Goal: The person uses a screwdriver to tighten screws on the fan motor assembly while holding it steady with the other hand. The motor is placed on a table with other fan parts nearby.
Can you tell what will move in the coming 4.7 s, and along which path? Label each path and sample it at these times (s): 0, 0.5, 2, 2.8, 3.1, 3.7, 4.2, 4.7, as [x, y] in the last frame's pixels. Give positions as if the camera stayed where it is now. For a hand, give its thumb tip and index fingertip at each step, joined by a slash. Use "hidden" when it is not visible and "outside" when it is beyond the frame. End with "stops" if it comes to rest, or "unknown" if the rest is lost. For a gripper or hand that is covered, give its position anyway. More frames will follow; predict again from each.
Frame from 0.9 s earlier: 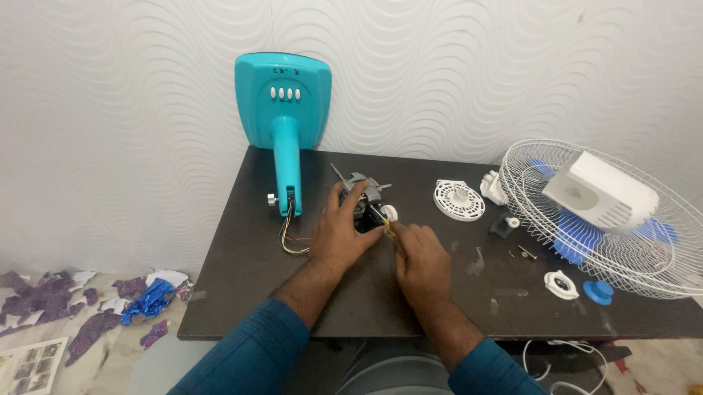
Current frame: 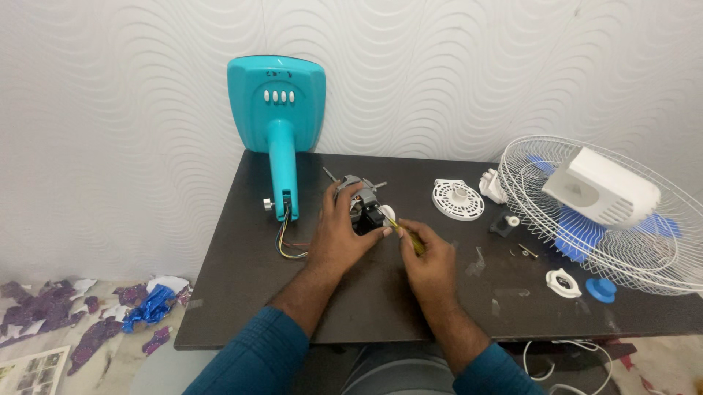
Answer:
yellow-handled screwdriver: [401, 230] [403, 229] [396, 231] [398, 235] [396, 229] [397, 233] [421, 217] [416, 231]
left hand: [389, 233]/[359, 183] [389, 236]/[362, 178] [385, 236]/[361, 185] [385, 237]/[362, 186] [385, 237]/[364, 186] [384, 234]/[362, 183] [392, 242]/[350, 174] [380, 248]/[364, 179]
right hand: [402, 235]/[401, 224] [404, 232]/[403, 222] [402, 231]/[395, 252] [393, 238]/[402, 243] [398, 233]/[399, 243] [390, 236]/[400, 230] [423, 224]/[414, 224] [394, 233]/[401, 221]

